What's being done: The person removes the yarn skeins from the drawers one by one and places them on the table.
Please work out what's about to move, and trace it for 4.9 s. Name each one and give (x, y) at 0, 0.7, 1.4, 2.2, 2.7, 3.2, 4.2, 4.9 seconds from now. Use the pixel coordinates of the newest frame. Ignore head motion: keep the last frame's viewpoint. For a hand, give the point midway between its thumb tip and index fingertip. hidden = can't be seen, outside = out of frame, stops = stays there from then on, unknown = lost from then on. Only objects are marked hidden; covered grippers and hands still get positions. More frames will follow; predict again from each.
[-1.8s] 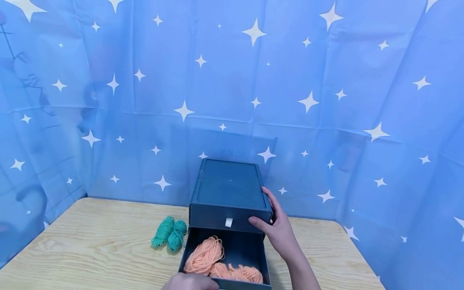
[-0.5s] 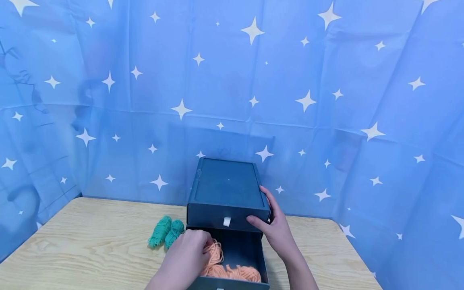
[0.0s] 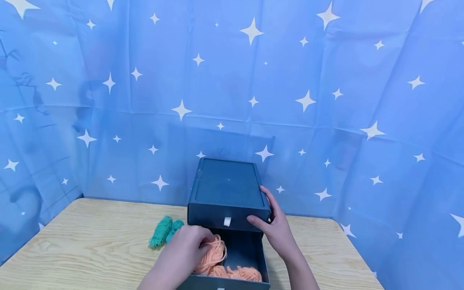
plump peach yarn skein: (209, 255) (187, 227) (154, 210) (148, 221) (150, 230) stops
left hand: (220, 247) (193, 217) (158, 196) (152, 210) (154, 220) (153, 215) (216, 240) (247, 261)

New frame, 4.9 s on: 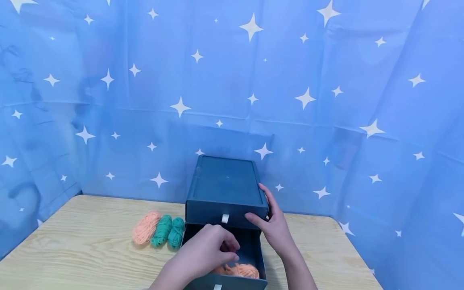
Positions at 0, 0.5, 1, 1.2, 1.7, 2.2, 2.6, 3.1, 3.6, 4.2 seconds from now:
slim tied peach yarn skein: (236, 271) (236, 271) (240, 272) (239, 273) (236, 263) (228, 237) (199, 220) (160, 197) (134, 198) (129, 217)
left hand: (245, 259) (242, 272) (243, 273) (242, 273) (240, 260) (228, 232) (200, 215) (160, 191) (136, 194) (129, 214)

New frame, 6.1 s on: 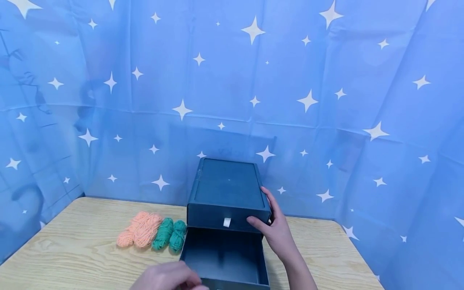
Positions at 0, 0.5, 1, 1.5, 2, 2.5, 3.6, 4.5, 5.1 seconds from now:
dark blue drawer with white tab: (223, 262) (223, 262) (223, 262) (224, 253) (225, 246) (226, 241) stops
left hand: (209, 288) outside outside (226, 283) (229, 263) (228, 258) (219, 275) unknown
right hand: (261, 201) (262, 201) (261, 201) (261, 201) (261, 201) (261, 202) (259, 210) stops

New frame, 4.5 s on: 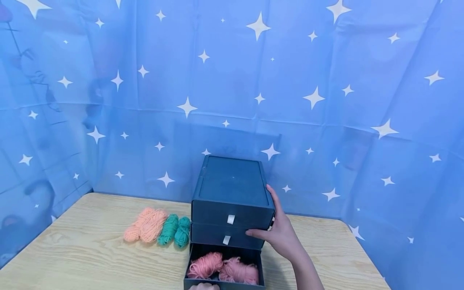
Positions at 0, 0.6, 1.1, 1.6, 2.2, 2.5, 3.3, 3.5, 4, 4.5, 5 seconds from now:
coral pink yarn skein: (205, 266) (205, 266) (205, 266) (205, 266) (208, 277) (209, 279) (202, 269) (199, 265) (177, 240) (154, 217) (137, 208)

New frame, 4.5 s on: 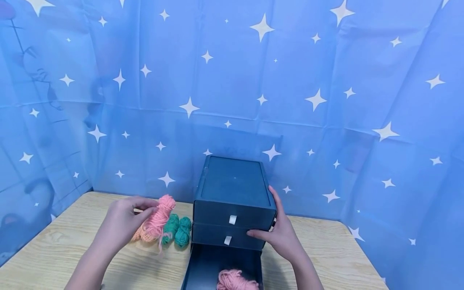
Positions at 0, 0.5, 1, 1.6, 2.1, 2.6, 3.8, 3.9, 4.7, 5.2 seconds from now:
coral pink yarn skein: (158, 217) (140, 208) (124, 209) (129, 224) stops
left hand: (163, 208) (141, 200) (126, 201) (134, 215) (135, 212) (153, 205) (250, 279) (250, 281) outside (247, 277)

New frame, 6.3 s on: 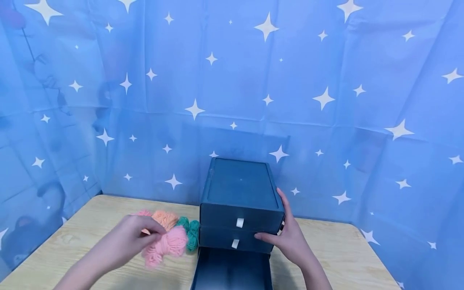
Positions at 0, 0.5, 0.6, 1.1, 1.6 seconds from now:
light pink yarn skein: (165, 246) (129, 215) (127, 215) (119, 222) (122, 223)
left hand: (170, 237) (130, 208) (128, 209) (117, 215) (122, 217)

